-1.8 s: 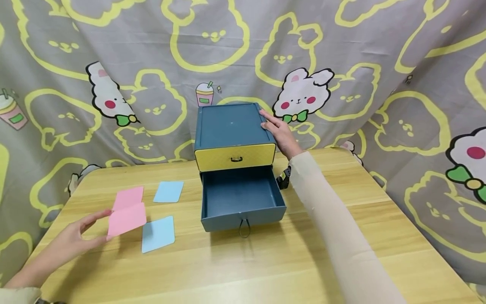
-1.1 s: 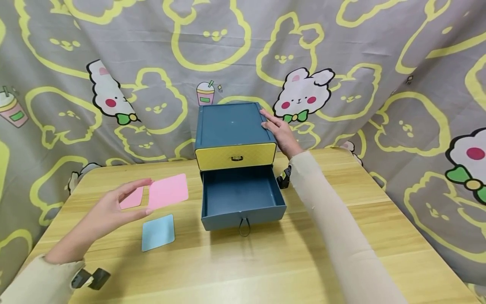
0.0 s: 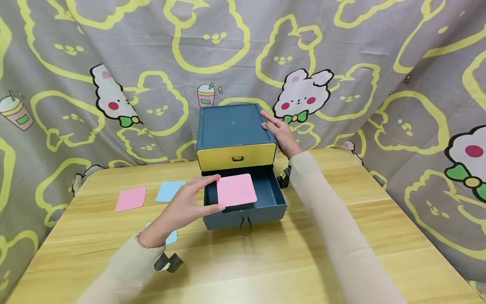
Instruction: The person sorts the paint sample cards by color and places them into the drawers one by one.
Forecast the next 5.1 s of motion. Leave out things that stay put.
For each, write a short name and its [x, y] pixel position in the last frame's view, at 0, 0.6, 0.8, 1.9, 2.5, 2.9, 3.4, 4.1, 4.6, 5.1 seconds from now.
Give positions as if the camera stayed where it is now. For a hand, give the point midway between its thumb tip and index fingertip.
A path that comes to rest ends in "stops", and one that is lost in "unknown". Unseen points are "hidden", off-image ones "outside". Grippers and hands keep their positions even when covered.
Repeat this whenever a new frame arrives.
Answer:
pink paint sample card: [236, 190] [228, 195] [226, 205] stops
left hand: [221, 192] [219, 192] [214, 192] [128, 193] [115, 195] [119, 194] [119, 196] [119, 202] stops

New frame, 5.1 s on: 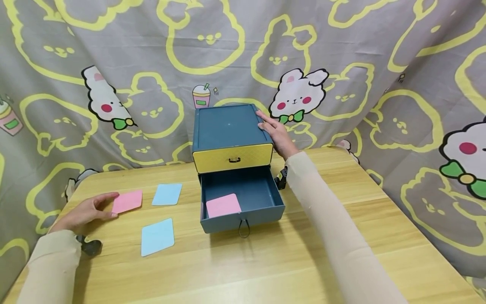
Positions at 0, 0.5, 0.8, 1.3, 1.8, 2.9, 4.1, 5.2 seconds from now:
pink paint sample card: [127, 202] [126, 192] [128, 186] [144, 176] [172, 182] [230, 196] stops
dark blue drawer: [241, 208] [241, 208] [241, 208] [241, 208] [241, 208] [241, 208] [241, 208] [238, 197]
left hand: [114, 205] [112, 196] [114, 189] [129, 181] [158, 187] [224, 194] [243, 236] [241, 220]

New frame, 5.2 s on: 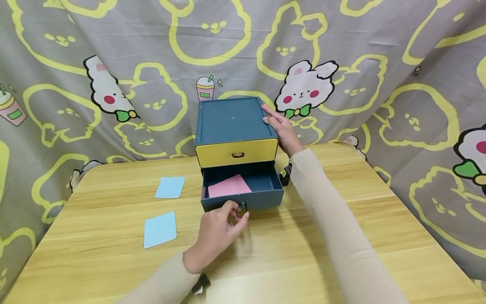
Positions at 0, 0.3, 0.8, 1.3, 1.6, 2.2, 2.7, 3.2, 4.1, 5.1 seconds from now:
dark blue drawer: [241, 193] [240, 186] [238, 176] stops
yellow drawer: hidden hidden [240, 189] [240, 189] [240, 189] [240, 189] [238, 188] [240, 199] [243, 217] [243, 218]
left hand: [244, 216] [242, 204] [241, 188] [242, 184] [244, 198] [246, 195] [246, 200] [251, 220] [253, 257] [200, 250]

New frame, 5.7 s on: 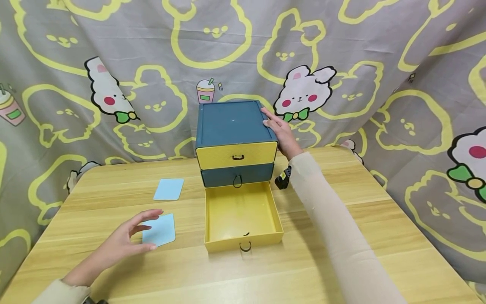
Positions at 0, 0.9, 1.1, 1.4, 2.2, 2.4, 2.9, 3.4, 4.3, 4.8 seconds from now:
light blue paint sample card: [159, 231] [159, 231] [159, 231] [159, 231] [159, 231] [158, 230] [161, 217] [172, 212] [210, 207] [227, 206]
left hand: [156, 229] [142, 230] [141, 232] [144, 235] [145, 235] [143, 233] [146, 221] [157, 214] [195, 209] [213, 208]

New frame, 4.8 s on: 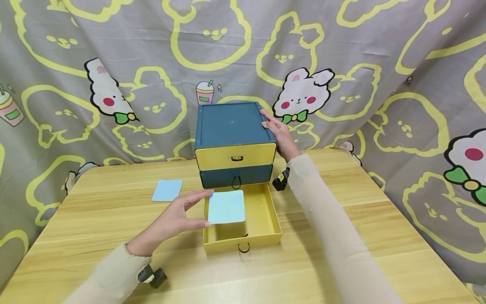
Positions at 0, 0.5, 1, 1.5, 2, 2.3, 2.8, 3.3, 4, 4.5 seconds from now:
light blue paint sample card: [226, 207] [233, 210] [225, 225] stops
left hand: [212, 209] [220, 210] [203, 207] [163, 188] [156, 187] stops

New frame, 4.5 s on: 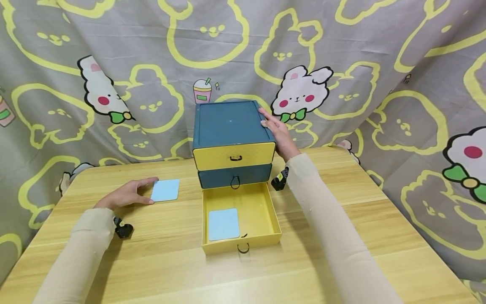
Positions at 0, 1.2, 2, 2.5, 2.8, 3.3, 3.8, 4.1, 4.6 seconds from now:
light blue paint sample card: [165, 190] [160, 183] [179, 204] [201, 214] [219, 212] [236, 212] [226, 226] stops
left hand: [154, 190] [148, 185] [164, 204] [186, 214] [203, 214] [222, 211] [223, 215] [232, 225] [249, 263]

